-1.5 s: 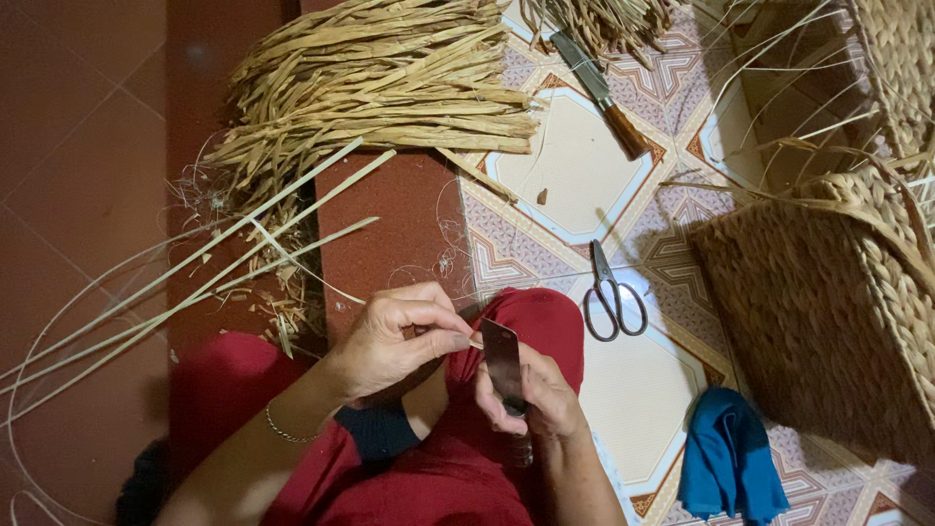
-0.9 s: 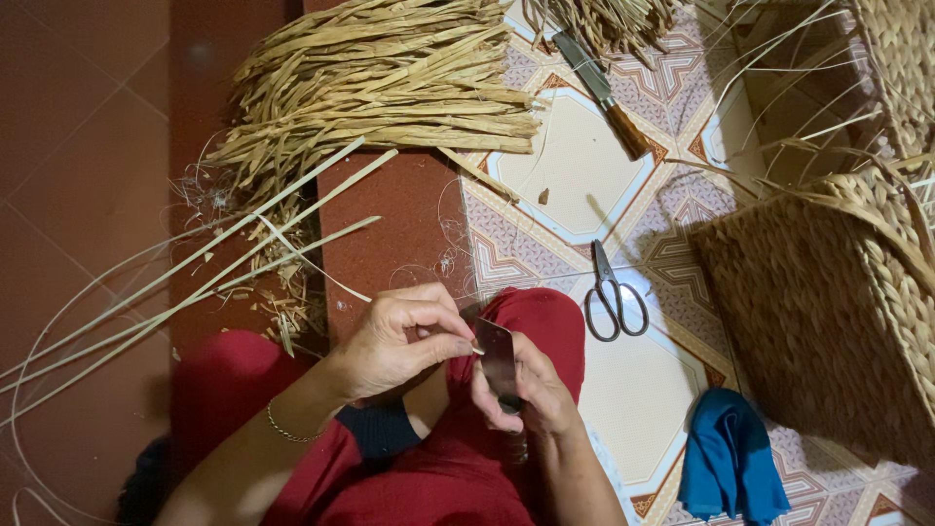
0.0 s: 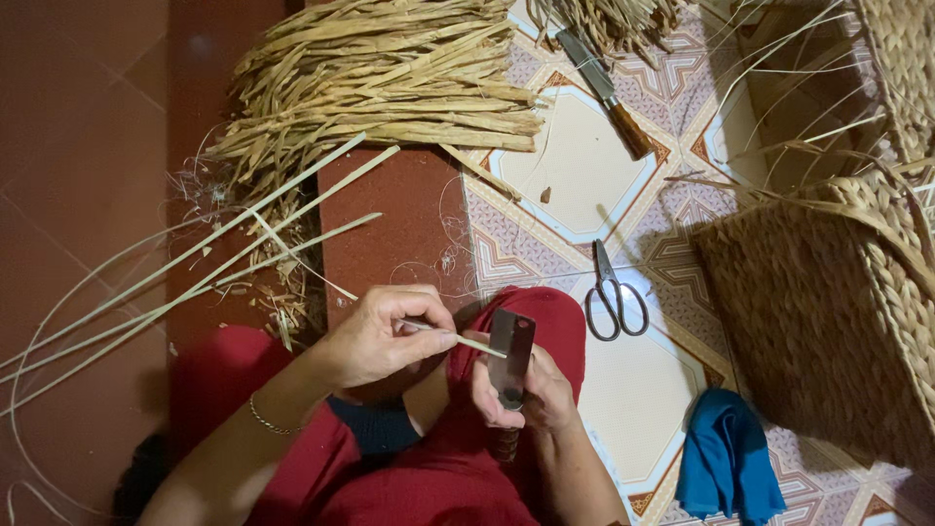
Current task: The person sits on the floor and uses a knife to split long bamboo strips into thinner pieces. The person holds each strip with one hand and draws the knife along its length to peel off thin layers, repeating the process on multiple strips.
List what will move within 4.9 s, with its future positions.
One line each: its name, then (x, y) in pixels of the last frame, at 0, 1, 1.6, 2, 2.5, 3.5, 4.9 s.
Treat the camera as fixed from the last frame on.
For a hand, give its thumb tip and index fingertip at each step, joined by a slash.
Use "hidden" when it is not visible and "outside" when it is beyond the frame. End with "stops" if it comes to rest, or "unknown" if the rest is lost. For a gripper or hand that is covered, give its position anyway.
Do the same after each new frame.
square-tipped knife with wooden handle: (508, 380) (492, 371) (497, 369) (491, 371) (482, 373) (484, 366) (486, 360)
long thin bamboo strip: (342, 291) (345, 304) (336, 306) (335, 302) (337, 306) (329, 305) (313, 327)
left hand: (450, 341)/(450, 341) (454, 342)/(455, 343) (451, 340)/(449, 336) (451, 344)/(453, 338) (451, 346)/(450, 343) (439, 336)/(437, 339) (429, 338)/(432, 340)
right hand: (532, 360)/(467, 332) (520, 356)/(465, 316) (523, 366)/(461, 331) (515, 369)/(460, 336) (503, 373)/(459, 334) (508, 363)/(453, 337) (508, 345)/(457, 333)

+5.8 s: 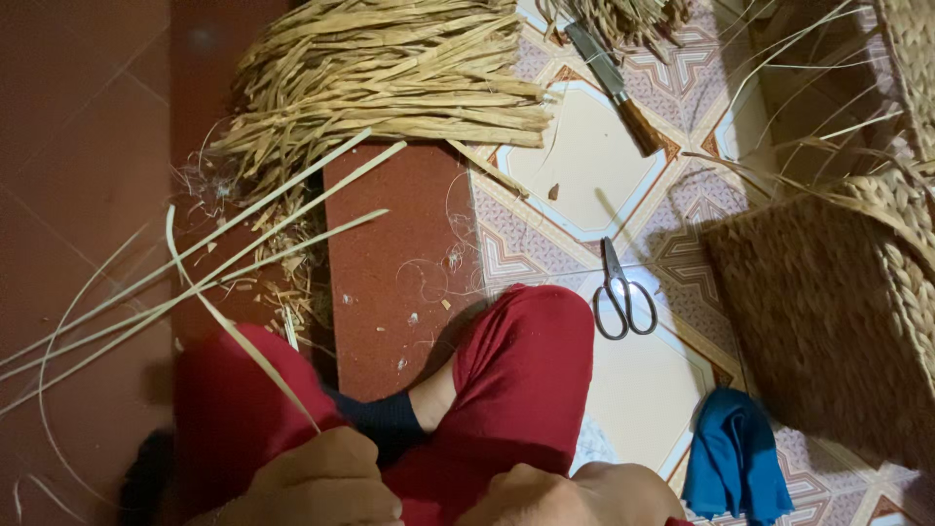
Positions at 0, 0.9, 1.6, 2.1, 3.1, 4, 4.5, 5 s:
square-tipped knife with wooden handle: hidden (568, 310) (549, 256) (580, 238) (487, 261) (482, 214) (490, 212) (438, 259)
long thin bamboo strip: (270, 373) (460, 391) (447, 322) (433, 299) (430, 265) (400, 240) (386, 234) (420, 239)
left hand: (395, 480)/(381, 476) (444, 398)/(438, 396) (436, 328)/(440, 323) (420, 304)/(421, 304) (409, 276)/(413, 273) (390, 247)/(390, 246) (380, 238)/(381, 242) (412, 243)/(403, 238)
right hand: outside/(517, 501) (601, 305)/(550, 292) (570, 225)/(545, 231) (606, 208)/(574, 205) (499, 235)/(480, 242) (484, 171)/(468, 183) (500, 168)/(463, 169) (447, 237)/(430, 244)

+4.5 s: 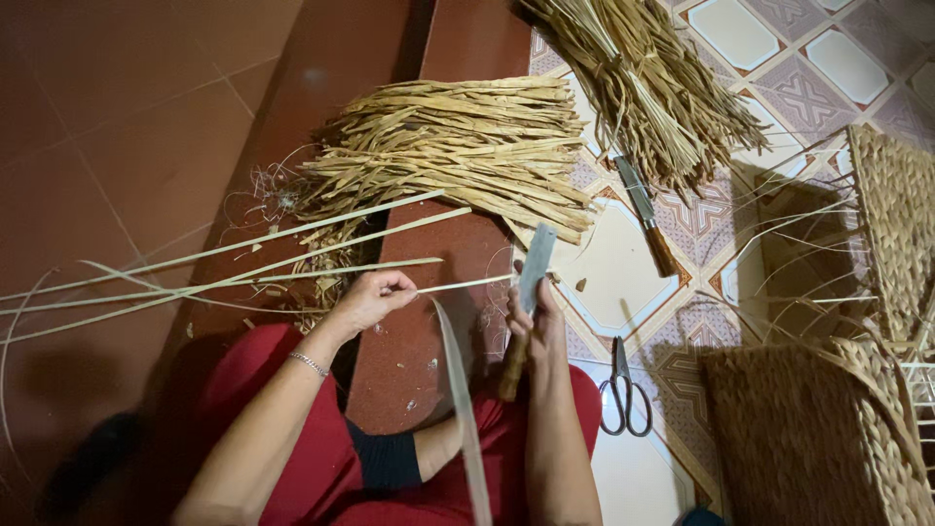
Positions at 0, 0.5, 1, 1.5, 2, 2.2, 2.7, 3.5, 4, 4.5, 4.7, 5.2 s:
square-tipped knife with wooden handle: (527, 297) (470, 325) (485, 338) (489, 337) (509, 334) (498, 358) hidden hidden (539, 379) (532, 327) (532, 318) (469, 371)
long thin bamboo strip: (430, 291) (459, 303) (456, 314) (461, 311) (452, 314) (450, 336) outside outside (435, 410) (449, 368) (425, 349) (442, 345)
left hand: (423, 292)/(421, 296) (452, 305)/(444, 298) (442, 315)/(442, 311) (450, 327)/(449, 328) (427, 379)/(417, 367) (421, 331)/(420, 315) (308, 466)/(303, 446) (287, 455)/(288, 437) (396, 407)/(397, 403) (403, 367)/(406, 366) (408, 356)/(411, 354) (431, 347)/(421, 344)
right hand: (546, 263)/(513, 254) (484, 308)/(465, 310) (505, 320)/(478, 327) (511, 320)/(483, 322) (535, 323)/(507, 316) (523, 347)/(487, 340) outside outside (570, 372)/(524, 361) (548, 304)/(523, 303) (551, 291)/(529, 294) (489, 361)/(450, 355)

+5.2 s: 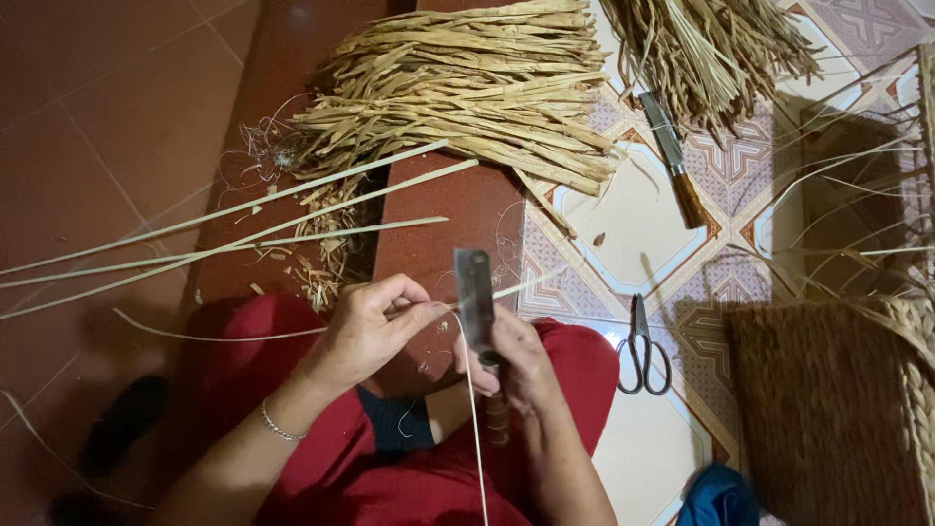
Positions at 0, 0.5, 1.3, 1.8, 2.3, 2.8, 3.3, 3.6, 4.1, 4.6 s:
square-tipped knife with wooden handle: (481, 333) (510, 294) (499, 262) (505, 259) (507, 253) (510, 248) (492, 279) (480, 313) hidden hidden
long thin bamboo strip: (451, 307) (450, 283) (428, 270) (401, 266) (393, 263) (386, 244) (458, 249) (503, 279) (570, 499) (601, 503)
left hand: (440, 309)/(429, 306) (399, 295)/(401, 293) (406, 273)/(404, 279) (393, 265)/(376, 274) (390, 262)/(355, 276) (373, 249)/(366, 262) (443, 254)/(440, 257) (451, 291)/(444, 290) (382, 473)/(375, 467) (341, 469)/(338, 467)
right hand: (501, 322)/(461, 316) (530, 276)/(498, 274) (508, 222)/(487, 234) (509, 211)/(491, 219) (509, 204)/(485, 215) (520, 194)/(486, 210) (510, 250)/(480, 258) (498, 294)/(467, 290) outside/(453, 520) outside

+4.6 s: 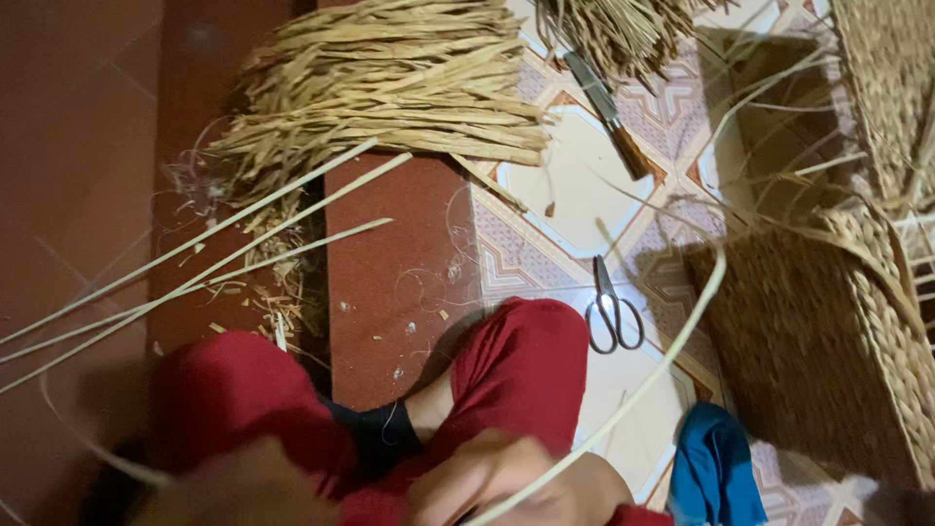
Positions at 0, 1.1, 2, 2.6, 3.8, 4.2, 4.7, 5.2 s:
square-tipped knife with wooden handle: hidden (502, 276) (463, 304) (431, 302) (429, 266) (430, 260) (509, 230) (675, 60)
long thin bamboo strip: (562, 465) (401, 338) (385, 298) (385, 297) (337, 279) (334, 270) (265, 261) (317, 259)
left hand: (304, 488)/(302, 486) (384, 354)/(380, 352) (369, 310)/(359, 319) (356, 313)/(352, 319) (338, 278)/(331, 288) (330, 271)/(330, 273) (229, 294)/(231, 288) (275, 312)/(288, 311)
right hand: outside/(464, 515) (517, 248)/(495, 249) (484, 290)/(440, 275) (443, 284)/(427, 298) (417, 214)/(396, 230) (417, 204)/(389, 224) (527, 179)/(502, 185) (668, 4)/(662, 18)

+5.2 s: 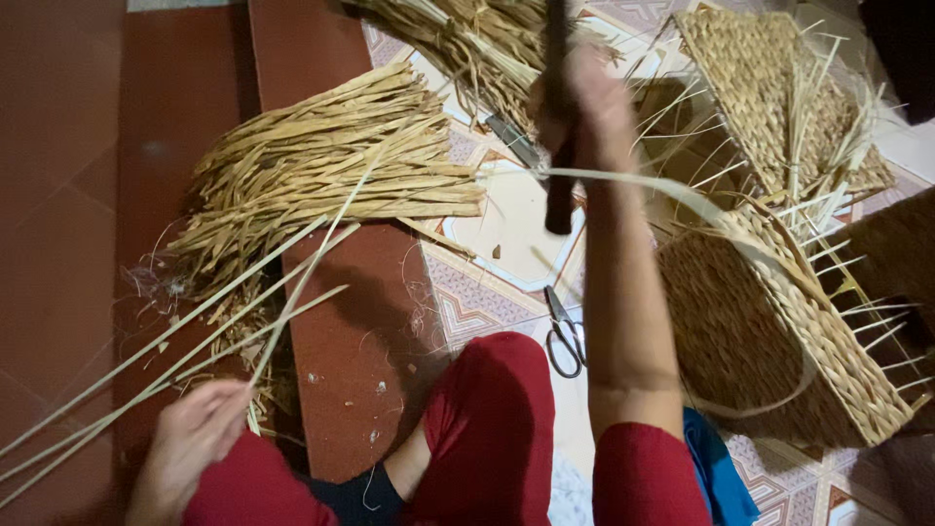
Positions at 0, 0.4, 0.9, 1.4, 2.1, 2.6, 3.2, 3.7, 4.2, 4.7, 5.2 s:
square-tipped knife with wooden handle: (558, 117) (470, 301) (399, 355) (392, 374) hidden hidden (441, 399) (447, 342) (444, 314) (372, 393) (375, 375)
long thin bamboo strip: (278, 333) (359, 313) (369, 345) (358, 367) (510, 483) (624, 457) (369, 458) (354, 416) (334, 393) (342, 389) (340, 375)
left hand: (244, 395)/(258, 392) (334, 350)/(339, 351) (354, 366)/(357, 367) (343, 381)/(346, 381) (311, 521)/(302, 513) (344, 525)/(329, 513) (356, 470)/(335, 465) (334, 427)/(310, 440) (311, 404)/(304, 411) (332, 398)/(327, 403) (329, 389)/(316, 404)
right hand: (540, 78)/(541, 87) (481, 271)/(453, 275) (405, 329)/(378, 333) (398, 347)/(379, 362) (443, 525)/outside outside (465, 382)/(418, 394) (458, 316)/(433, 323) (449, 284)/(433, 294) (381, 374)/(365, 402) (378, 353)/(360, 369)

